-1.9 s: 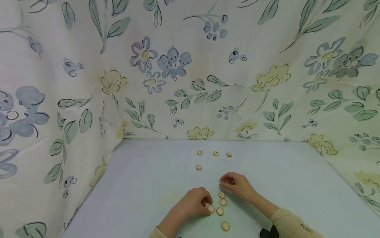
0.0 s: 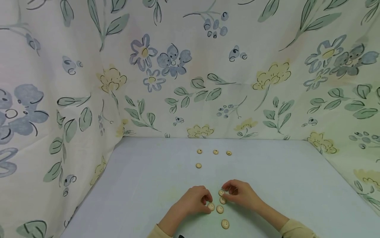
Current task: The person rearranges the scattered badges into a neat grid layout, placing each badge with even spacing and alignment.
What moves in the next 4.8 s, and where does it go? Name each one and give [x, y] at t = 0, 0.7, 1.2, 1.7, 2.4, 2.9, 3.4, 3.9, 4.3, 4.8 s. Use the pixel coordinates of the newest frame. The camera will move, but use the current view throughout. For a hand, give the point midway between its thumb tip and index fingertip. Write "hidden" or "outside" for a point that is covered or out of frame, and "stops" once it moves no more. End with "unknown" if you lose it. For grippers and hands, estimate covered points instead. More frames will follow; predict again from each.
round wooden badge: [221, 192] [222, 193] [222, 193] [222, 192] [223, 185] [221, 175] [217, 168] stops
right hand: [223, 193] [221, 194] [221, 194] [221, 193] [221, 186] [220, 176] [216, 169] stops

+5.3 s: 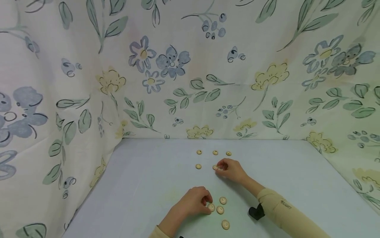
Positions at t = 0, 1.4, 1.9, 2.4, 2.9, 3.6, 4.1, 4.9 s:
round wooden badge: [226, 225] [226, 225] [226, 225] [226, 225] [226, 223] [225, 221] [229, 205] [232, 176]
right hand: [217, 170] [226, 210] [224, 221] [223, 225] [223, 227] [223, 224] [226, 207] [232, 177]

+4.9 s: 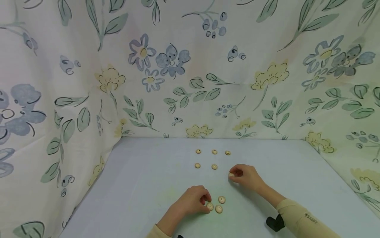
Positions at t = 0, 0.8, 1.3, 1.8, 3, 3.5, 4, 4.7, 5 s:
round wooden badge: [231, 175] [231, 168] stops
right hand: [231, 176] [230, 168] [229, 168] [229, 168] [231, 174] [227, 188] [224, 200] [221, 201] [221, 201]

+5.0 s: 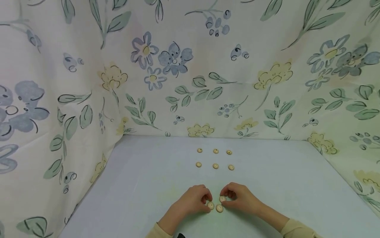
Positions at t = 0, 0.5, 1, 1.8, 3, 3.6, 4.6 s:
round wooden badge: [223, 198] [223, 199] [218, 190] [201, 180] [196, 181] stops
right hand: [222, 200] [222, 201] [216, 192] [200, 183] [197, 182] [217, 187] [221, 207]

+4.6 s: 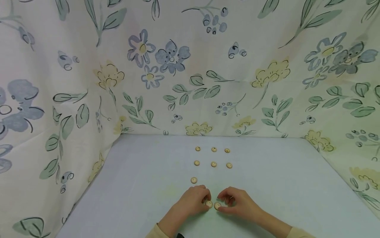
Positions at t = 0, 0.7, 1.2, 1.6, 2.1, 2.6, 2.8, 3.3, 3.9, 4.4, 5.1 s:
round wooden badge: [217, 206] [218, 205] [218, 206] [218, 206] [218, 199] [218, 190] [217, 188] [214, 183] stops
right hand: [219, 205] [217, 208] [217, 208] [217, 208] [217, 201] [217, 192] [216, 190] [213, 185] [212, 185] [213, 185] [220, 189]

